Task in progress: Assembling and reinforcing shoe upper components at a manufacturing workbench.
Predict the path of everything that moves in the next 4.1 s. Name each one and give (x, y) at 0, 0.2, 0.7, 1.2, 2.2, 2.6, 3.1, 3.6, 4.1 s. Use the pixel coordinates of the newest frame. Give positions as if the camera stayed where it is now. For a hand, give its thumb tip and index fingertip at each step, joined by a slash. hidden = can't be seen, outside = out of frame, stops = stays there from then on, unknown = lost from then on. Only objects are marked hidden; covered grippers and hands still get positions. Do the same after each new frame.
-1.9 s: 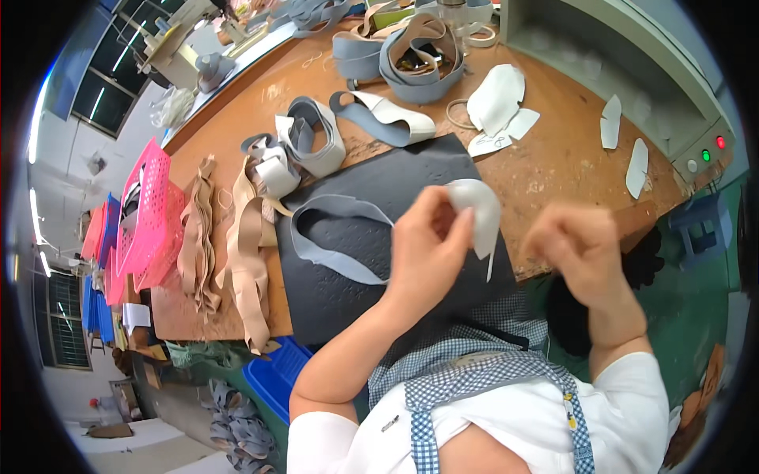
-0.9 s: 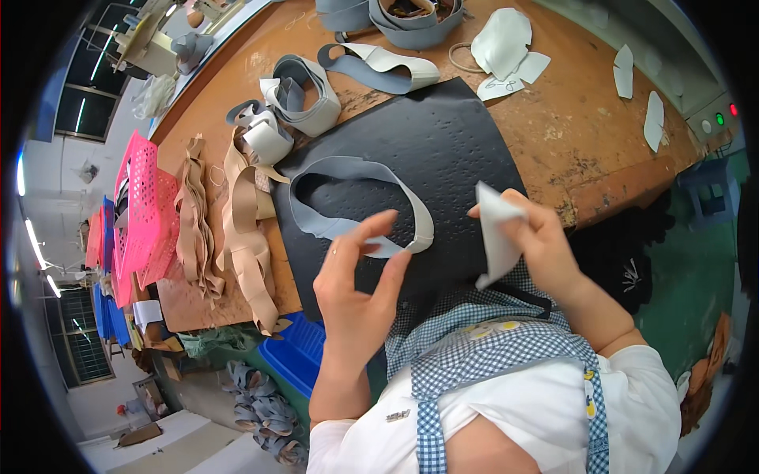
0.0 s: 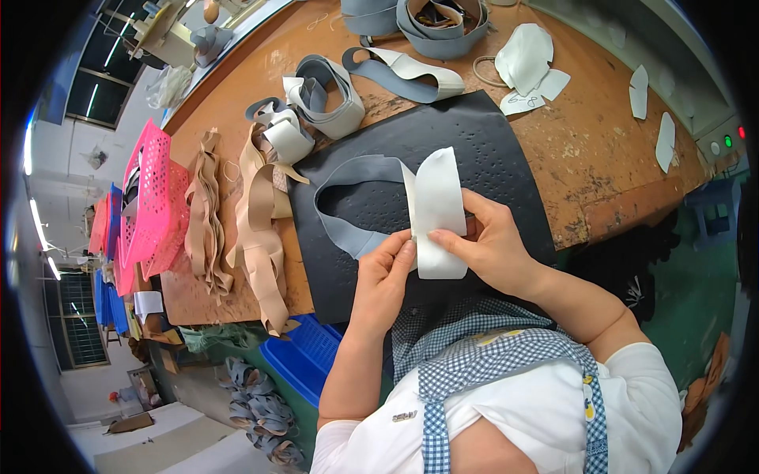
white heel reinforcement piece: (439, 222) (438, 221) (416, 233) (408, 237) (388, 242) (413, 232) (438, 232) stops
gray-blue shoe upper loop: (362, 204) (361, 203) (365, 205) (358, 208) (363, 202) (405, 175) (421, 173) (434, 169) (436, 173)
left hand: (412, 242)/(426, 232) (411, 243)/(425, 232) (403, 255)/(406, 244) (407, 249)/(412, 241) (377, 266)/(375, 247) (395, 248)/(401, 265) (417, 234)/(405, 229) (434, 209)/(422, 195) (427, 207)/(416, 193)
right hand: (435, 235)/(430, 206) (435, 233)/(430, 204) (418, 218)/(420, 205) (412, 227)/(413, 211) (418, 194)/(420, 130) (443, 242)/(420, 198) (440, 192)/(432, 218) (446, 240)/(436, 234) (452, 242)/(436, 232)

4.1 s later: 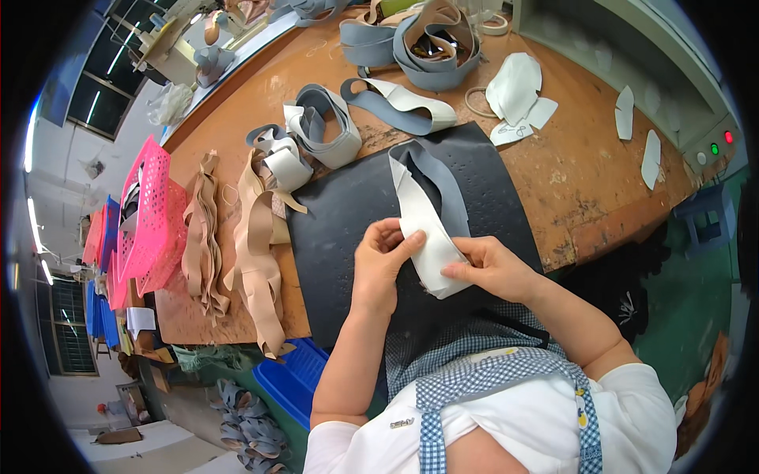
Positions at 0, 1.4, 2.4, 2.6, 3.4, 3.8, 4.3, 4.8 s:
white heel reinforcement piece: (433, 255) (414, 239) (400, 268) (376, 331) (340, 190) (358, 194) hidden hidden
gray-blue shoe upper loop: (429, 204) (400, 206) (385, 290) (382, 346) (354, 219) (387, 237) (395, 226) (381, 225)
left hand: (420, 235)/(409, 222) (387, 237)/(396, 234) (390, 294)/(416, 256) (381, 345)/(417, 296) (371, 277)/(384, 258) (392, 252)/(349, 218) (335, 188)/(348, 186) (331, 196)/(346, 198)
right hand: (445, 268)/(429, 259) (427, 216)/(423, 230) (514, 159)/(479, 160) (526, 230)/(426, 283) (399, 148)/(372, 133) (390, 182)/(369, 169) (390, 151)/(402, 164) (385, 139)/(396, 152)

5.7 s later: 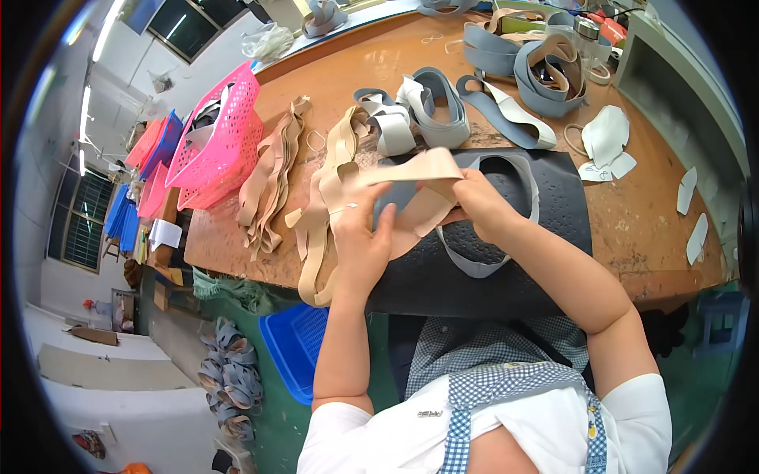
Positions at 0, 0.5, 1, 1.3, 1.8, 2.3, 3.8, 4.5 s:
gray-blue shoe upper loop: (492, 219) (492, 219) (492, 219) (492, 219) (492, 219) (492, 219) (525, 219) (528, 220)
beige lining strip: (421, 201) (454, 181) (552, 206) (586, 239) (588, 264) (663, 306) (489, 292) (488, 296)
left hand: (393, 212)/(385, 191) (358, 240)/(354, 224) (514, 226)/(515, 221) (566, 232)/(568, 214) (573, 267)/(574, 252) (466, 264)/(477, 236) (496, 262)/(496, 242) (496, 262)/(494, 244)
right hand: (437, 181)/(417, 183) (506, 121)/(475, 123) (587, 160)/(558, 152) (648, 239)/(620, 212) (623, 275)/(593, 269) (677, 329)/(653, 284) (519, 264)/(505, 243) (517, 262)/(505, 238)

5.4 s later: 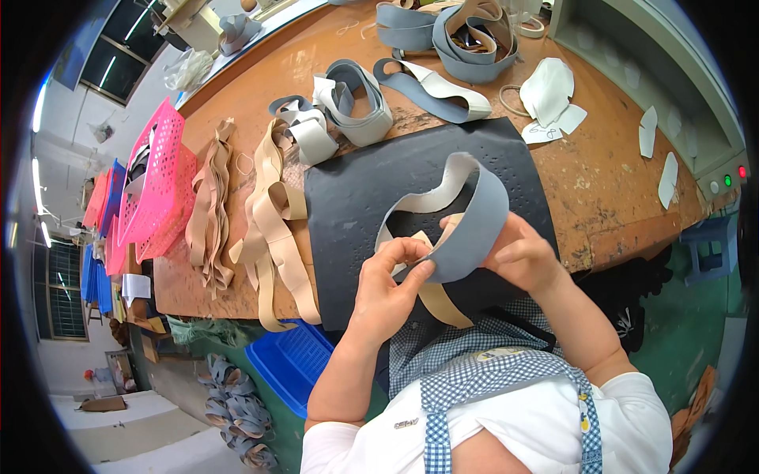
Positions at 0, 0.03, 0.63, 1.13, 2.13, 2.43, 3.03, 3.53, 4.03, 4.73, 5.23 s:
gray-blue shoe upper loop: (453, 222) (452, 223) (456, 227) (454, 238) (450, 249) (448, 249) (446, 249) (428, 189) (410, 181) (423, 204) (414, 216)
beige lining strip: (436, 296) (435, 297) (444, 304) (448, 312) (415, 259) (453, 222) (452, 220) (426, 298) (455, 160) (449, 180) (435, 188)
left hand: (431, 264)/(426, 251) (432, 267)/(428, 255) (450, 268)/(445, 254) (449, 267)/(448, 256) (455, 272)/(457, 266) (454, 265)/(457, 260) (451, 255)/(453, 256) (400, 259)/(390, 249) (410, 240)/(400, 226) (392, 224)/(414, 226) (414, 241)/(423, 223)
right hand: (486, 238)/(475, 200) (491, 242)/(471, 206) (464, 239)/(460, 222) (464, 247)/(457, 228) (472, 228)/(462, 218) (466, 229)/(459, 219) (461, 235)/(458, 223) (458, 113)/(447, 112) (436, 243)/(427, 201) (460, 258)/(470, 252) (454, 269)/(459, 260)

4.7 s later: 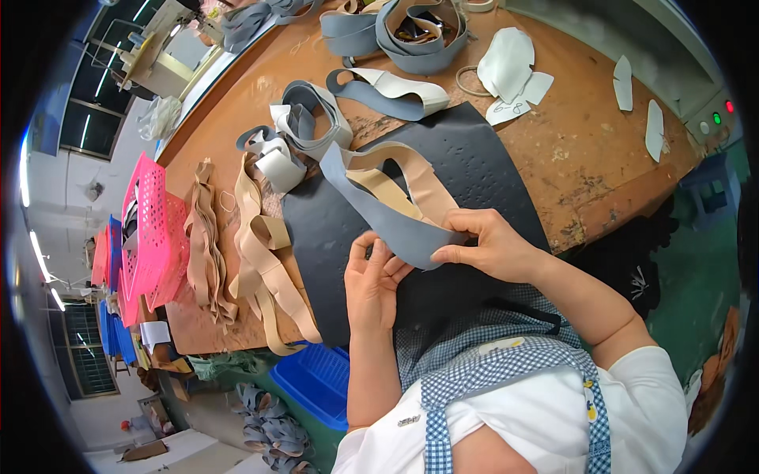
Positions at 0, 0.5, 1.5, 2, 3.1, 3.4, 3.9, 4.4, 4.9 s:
gray-blue shoe upper loop: (391, 213) (384, 228) (377, 240) (376, 241) (385, 241) (388, 244) (390, 245) (396, 241) (392, 247)
beige lining strip: (413, 184) (400, 195) (392, 215) (398, 214) (398, 205) (400, 206) (399, 201) (412, 197) (412, 203)
left hand: (366, 239)/(389, 236) (389, 252)/(397, 231) (397, 277)/(384, 256) (405, 275)/(393, 259) (388, 262)/(387, 257) (385, 262)/(384, 265) (376, 259)/(390, 251) (376, 268)/(378, 258) (390, 272)/(386, 262)
right hand: (437, 261)/(448, 251) (433, 272)/(438, 262) (426, 296)/(432, 280) (429, 279)/(441, 272) (419, 269)/(418, 260) (416, 270)/(419, 263) (414, 270)/(403, 241) (423, 289)/(408, 257) (426, 282)/(423, 259)

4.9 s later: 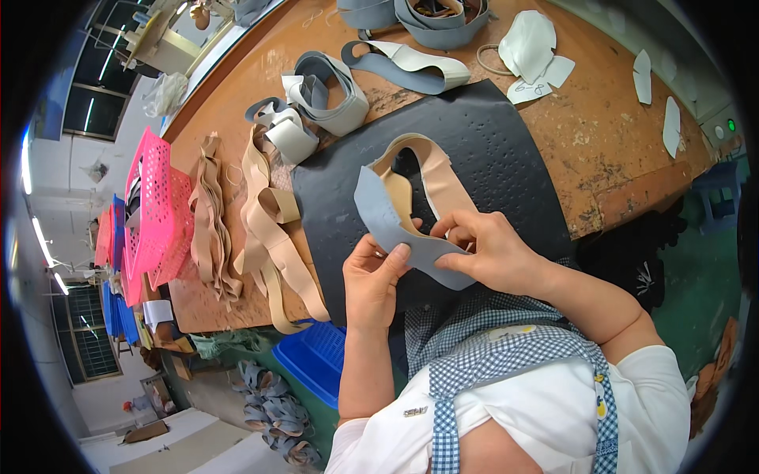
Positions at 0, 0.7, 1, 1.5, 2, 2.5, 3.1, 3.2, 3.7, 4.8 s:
gray-blue shoe upper loop: (409, 223) (410, 217) (414, 219) (414, 222) (416, 225) (416, 225) (417, 223) (417, 223) (421, 228) (424, 237)
left hand: (406, 249)/(402, 238) (409, 240)/(420, 231) (416, 243)/(417, 228) (428, 252)/(417, 230) (420, 255)/(415, 237) (421, 246)/(415, 233) (409, 238)/(407, 229) (409, 238)/(407, 229) (408, 237)/(406, 224) (397, 240)/(397, 241)
right hand: (443, 261)/(440, 237) (453, 255)/(448, 216) (456, 256)/(450, 216) (455, 250)/(450, 216) (449, 258)/(448, 245) (442, 248)/(446, 243) (436, 242)/(440, 238) (436, 242)/(440, 238) (433, 239)/(441, 236) (429, 242)/(435, 241)

